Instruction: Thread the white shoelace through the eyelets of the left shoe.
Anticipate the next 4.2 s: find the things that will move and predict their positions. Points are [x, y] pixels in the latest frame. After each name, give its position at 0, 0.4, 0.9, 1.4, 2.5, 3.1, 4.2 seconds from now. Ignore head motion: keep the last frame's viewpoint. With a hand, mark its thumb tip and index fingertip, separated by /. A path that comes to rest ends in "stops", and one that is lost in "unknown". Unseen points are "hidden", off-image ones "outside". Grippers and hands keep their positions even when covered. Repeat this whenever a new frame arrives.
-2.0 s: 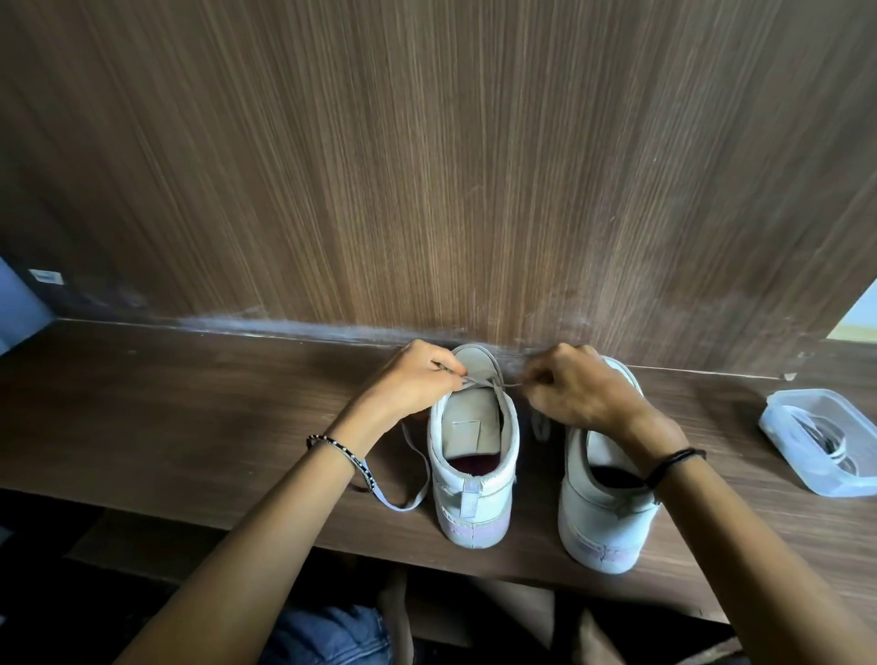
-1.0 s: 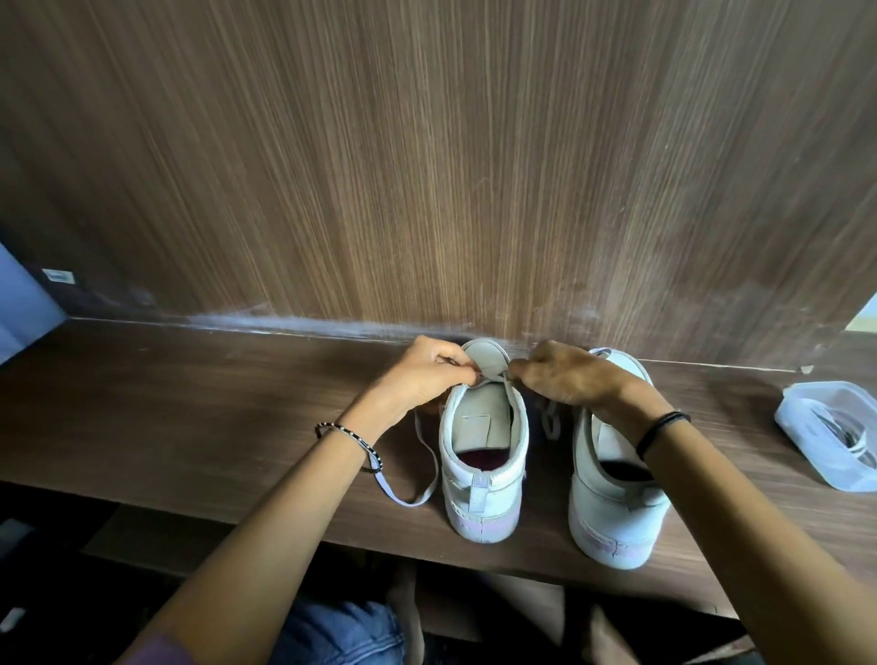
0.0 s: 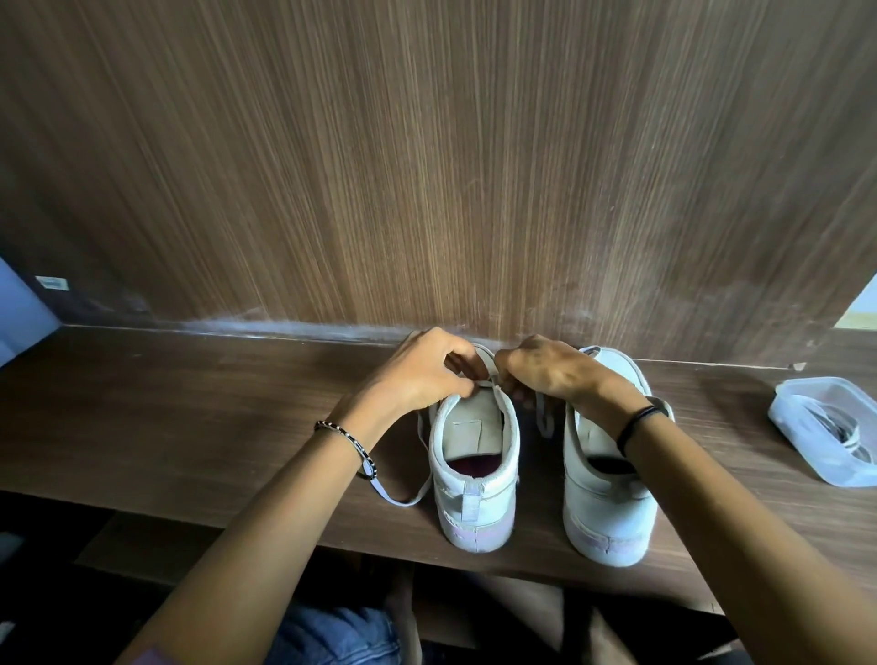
white shoelace: [485, 384] [481, 382] [474, 383] [476, 382] [459, 388] [455, 386] [467, 386]
white high-top sneaker: [610, 469] [610, 469] [624, 459] [640, 439] stops
left hand: [469, 390]/[486, 378] [463, 382]/[481, 374] [455, 384]/[468, 376] [463, 380]/[470, 376] [444, 385]/[437, 394] [438, 372]/[442, 380] [456, 390]/[464, 380]
right hand: [503, 364]/[503, 383] [500, 371]/[508, 379] [492, 382]/[501, 400] [490, 388]/[489, 387] [479, 380]/[483, 394] [488, 383]/[502, 392] [500, 387]/[477, 388]

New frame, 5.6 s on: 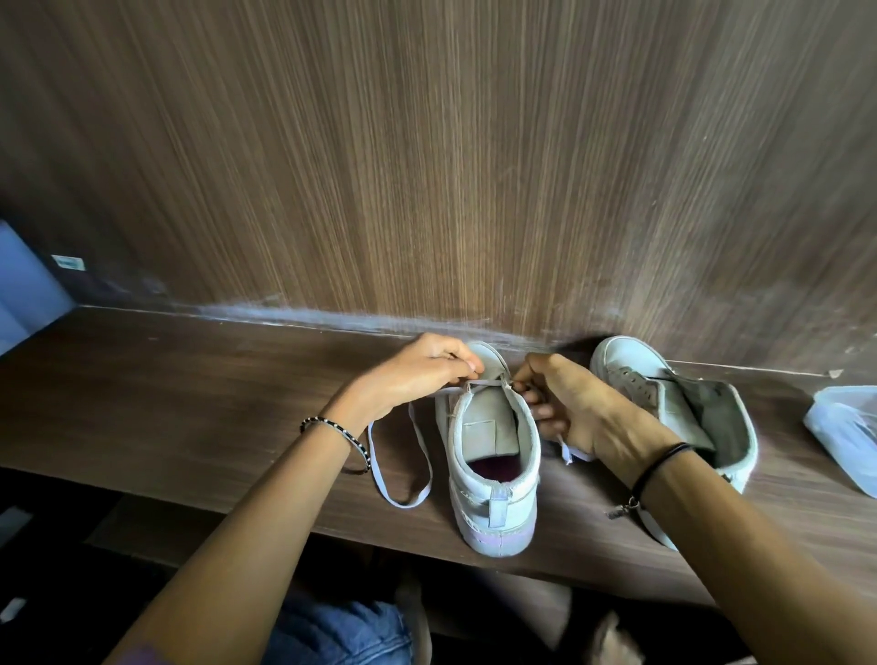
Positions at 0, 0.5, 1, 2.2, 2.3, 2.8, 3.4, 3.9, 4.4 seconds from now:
white shoelace: [480, 384] [478, 384] [483, 374] [474, 376] [475, 376] [479, 378] [513, 331] [487, 361] [504, 377]
left hand: [469, 368]/[481, 372] [467, 364]/[458, 378] [467, 360]/[456, 378] [458, 348]/[457, 368] [461, 351]/[462, 368] [481, 354]/[501, 335] [510, 323]/[514, 349] [480, 295]/[487, 319] [540, 320]/[535, 352]
right hand: [514, 382]/[521, 388] [504, 378]/[508, 390] [510, 366]/[517, 391] [534, 383]/[539, 372] [530, 379]/[532, 376] [517, 328]/[533, 370] [583, 278]/[586, 327] [569, 287]/[587, 336] [546, 294]/[559, 348]

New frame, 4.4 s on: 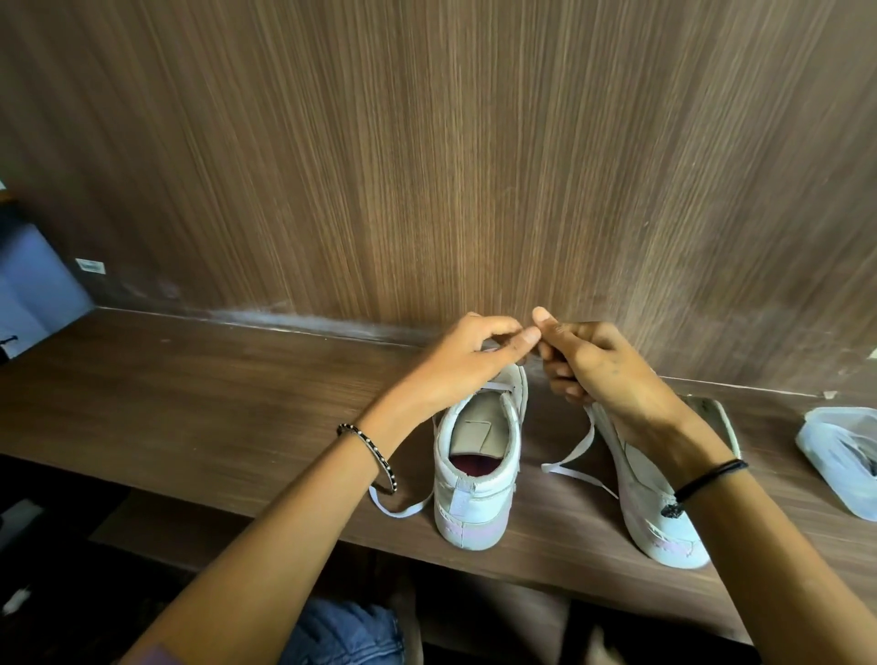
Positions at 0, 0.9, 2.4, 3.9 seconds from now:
white shoelace: [496, 387] [449, 368] [489, 381] [464, 390]
left hand: [532, 333]/[527, 364] [419, 319]/[429, 340] [461, 402]/[442, 407] [452, 386]/[443, 395]
right hand: [537, 308]/[549, 360] [609, 305]/[585, 296] [487, 357]/[488, 376] [469, 391]/[478, 393]

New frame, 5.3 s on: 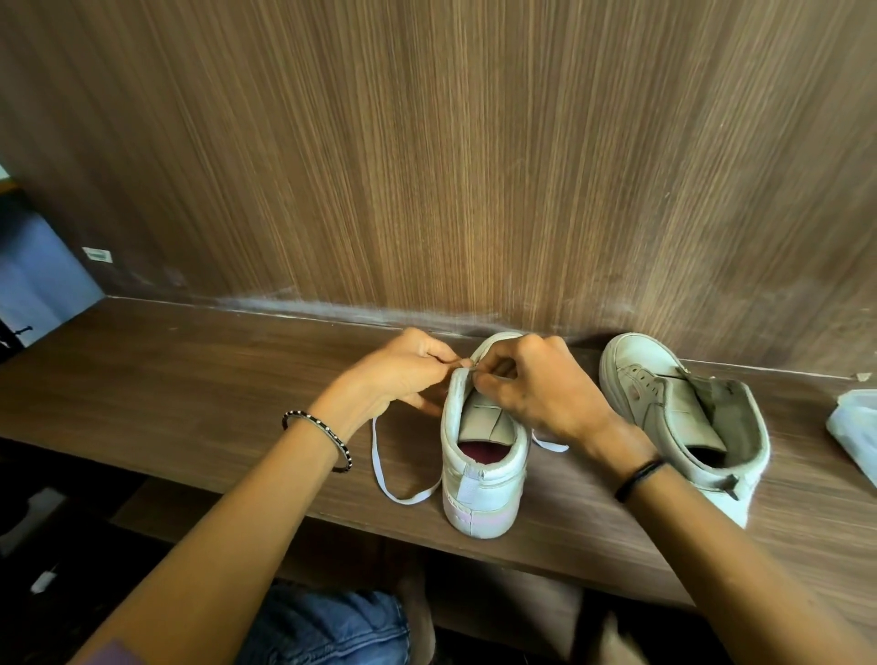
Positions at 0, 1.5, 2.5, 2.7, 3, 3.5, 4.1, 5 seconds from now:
white shoelace: [469, 365] [439, 372] [481, 349] [471, 360] [460, 363] [421, 366] [426, 375] [417, 402]
white high-top sneaker: [484, 443] [484, 442] [504, 434] [493, 433] [484, 436] stops
left hand: [472, 361]/[478, 377] [446, 318]/[427, 338] [452, 322]/[460, 320] [438, 326]/[447, 328] [432, 330]/[436, 329] [396, 284]/[392, 315] [423, 366]/[406, 388] [470, 365]/[467, 380]
right hand: [471, 375]/[475, 381] [541, 336]/[526, 339] [545, 329]/[535, 330] [545, 330]/[533, 331] [544, 363]/[505, 352] [553, 365]/[513, 349] [549, 365]/[511, 351] [492, 379]/[484, 373]

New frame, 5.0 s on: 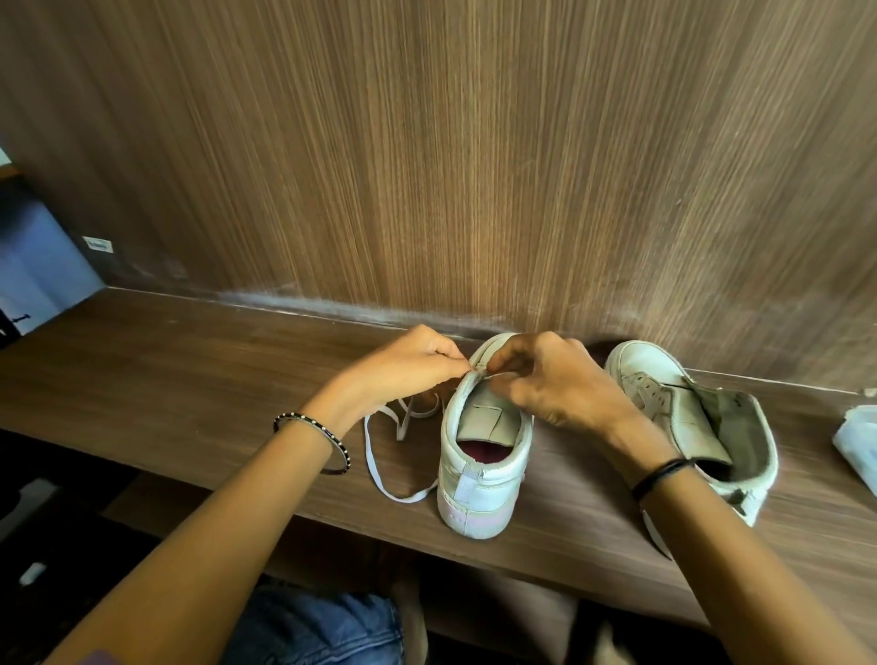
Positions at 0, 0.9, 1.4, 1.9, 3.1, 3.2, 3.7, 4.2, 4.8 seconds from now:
white shoelace: [418, 404] [417, 411] [417, 430] [424, 427] [429, 430] [430, 428] [425, 429] [417, 421] [418, 422]
left hand: [473, 368]/[469, 384] [455, 366]/[476, 369] [478, 365]/[473, 378] [476, 369]/[463, 391] [484, 366]/[464, 391] [484, 370]/[467, 395] [480, 357]/[460, 368] [463, 374]/[457, 392] [471, 370]/[463, 383]
right hand: [494, 383]/[486, 376] [489, 378]/[480, 372] [497, 382]/[490, 378] [510, 393]/[517, 355] [494, 378]/[486, 376] [495, 379]/[487, 379] [509, 393]/[515, 354] [508, 391]/[521, 365] [521, 399]/[545, 414]

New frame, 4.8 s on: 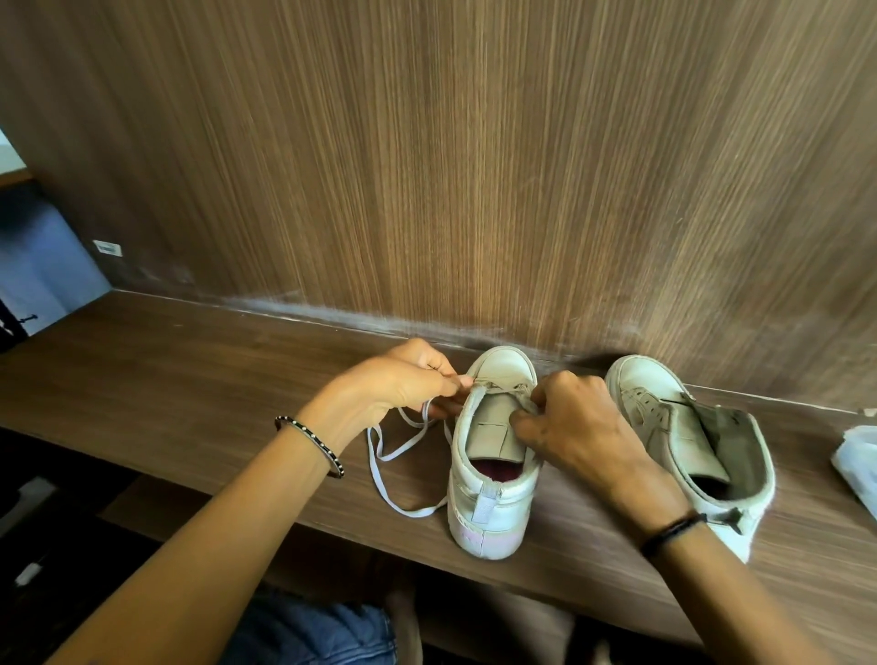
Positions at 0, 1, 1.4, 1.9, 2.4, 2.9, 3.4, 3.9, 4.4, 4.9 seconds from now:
white shoelace: [418, 432] [430, 429] [431, 426] [437, 402] [419, 384] [405, 380] [412, 389] [402, 378] [433, 360] [416, 380]
left hand: [472, 381]/[463, 394] [460, 392]/[464, 395] [468, 358]/[455, 389] [477, 325]/[483, 326] [463, 309]/[466, 344] [463, 291]/[447, 336] [463, 296]/[449, 342] [418, 291]/[407, 332] [416, 284]/[416, 319] [448, 315]/[443, 352]
right hand: [521, 412]/[545, 427] [502, 419]/[522, 375] [489, 395]/[497, 365] [481, 376]/[469, 369] [510, 322]/[502, 332] [486, 330]/[475, 351] [497, 321]/[492, 304] [538, 287]/[523, 309] [484, 325]/[483, 293] [476, 323]/[477, 324]

